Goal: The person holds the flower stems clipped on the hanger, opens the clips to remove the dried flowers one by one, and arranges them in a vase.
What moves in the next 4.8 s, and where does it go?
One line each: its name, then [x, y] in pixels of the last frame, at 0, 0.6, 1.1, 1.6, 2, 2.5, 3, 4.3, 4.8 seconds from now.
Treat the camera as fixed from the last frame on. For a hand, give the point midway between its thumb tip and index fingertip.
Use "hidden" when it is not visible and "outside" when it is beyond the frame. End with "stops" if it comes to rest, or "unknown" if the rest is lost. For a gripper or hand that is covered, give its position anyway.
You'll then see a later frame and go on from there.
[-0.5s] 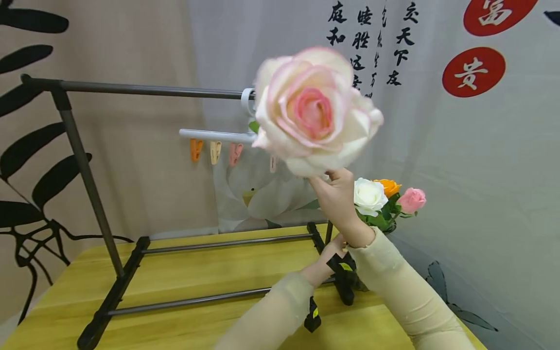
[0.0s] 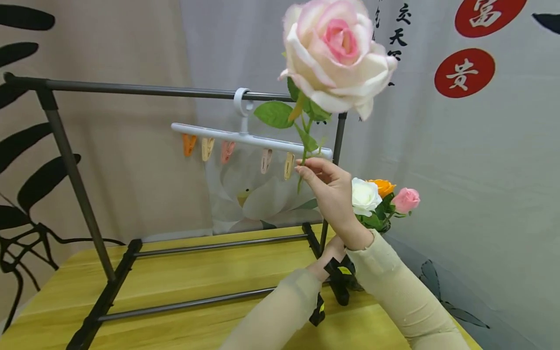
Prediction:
pale pink rose with leafy stem: [326, 83] [357, 66] [406, 56] [474, 61] [521, 70] [485, 88] [439, 130] [412, 179] [412, 177]
right hand: [294, 168] [314, 164] [348, 151] [399, 148] [430, 144] [411, 171] [388, 196] [374, 223] [385, 205]

